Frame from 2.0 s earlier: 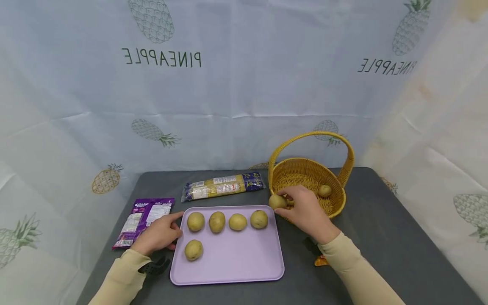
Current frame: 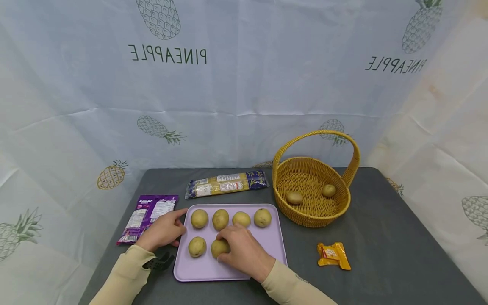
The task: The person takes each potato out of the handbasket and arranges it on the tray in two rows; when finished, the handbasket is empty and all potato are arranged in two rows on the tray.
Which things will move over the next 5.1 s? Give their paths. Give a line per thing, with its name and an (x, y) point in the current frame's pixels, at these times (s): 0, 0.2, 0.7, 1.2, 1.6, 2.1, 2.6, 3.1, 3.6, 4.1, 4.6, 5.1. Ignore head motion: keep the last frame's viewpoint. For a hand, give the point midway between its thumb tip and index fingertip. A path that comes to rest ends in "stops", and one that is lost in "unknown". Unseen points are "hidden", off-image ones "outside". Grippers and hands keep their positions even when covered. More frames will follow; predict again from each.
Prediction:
yellow-brown potato: (329, 191) (329, 191) (329, 191) (329, 191) (329, 189) (328, 191) (328, 193) (322, 190) (282, 205) (252, 234) (246, 244) (244, 245)
right hand: (217, 253) (217, 252) (219, 251) (296, 202) (324, 189) (327, 194) (328, 193) (321, 191) (282, 208) (252, 238) (245, 249) (243, 250)

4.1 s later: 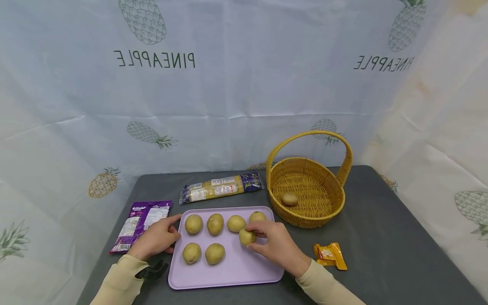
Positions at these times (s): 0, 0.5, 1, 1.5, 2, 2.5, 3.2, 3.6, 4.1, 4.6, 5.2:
yellow-brown potato: (247, 237) (241, 248) stops
yellow-brown potato: (290, 199) (290, 199) (290, 199) (290, 199) (290, 199) (290, 199) (290, 199) (289, 199) (293, 190) (277, 223) (264, 247)
right hand: (247, 242) (240, 253) (238, 254) (238, 253) (243, 246) (290, 192) (292, 198) (291, 200) (294, 192) (279, 226) (264, 252)

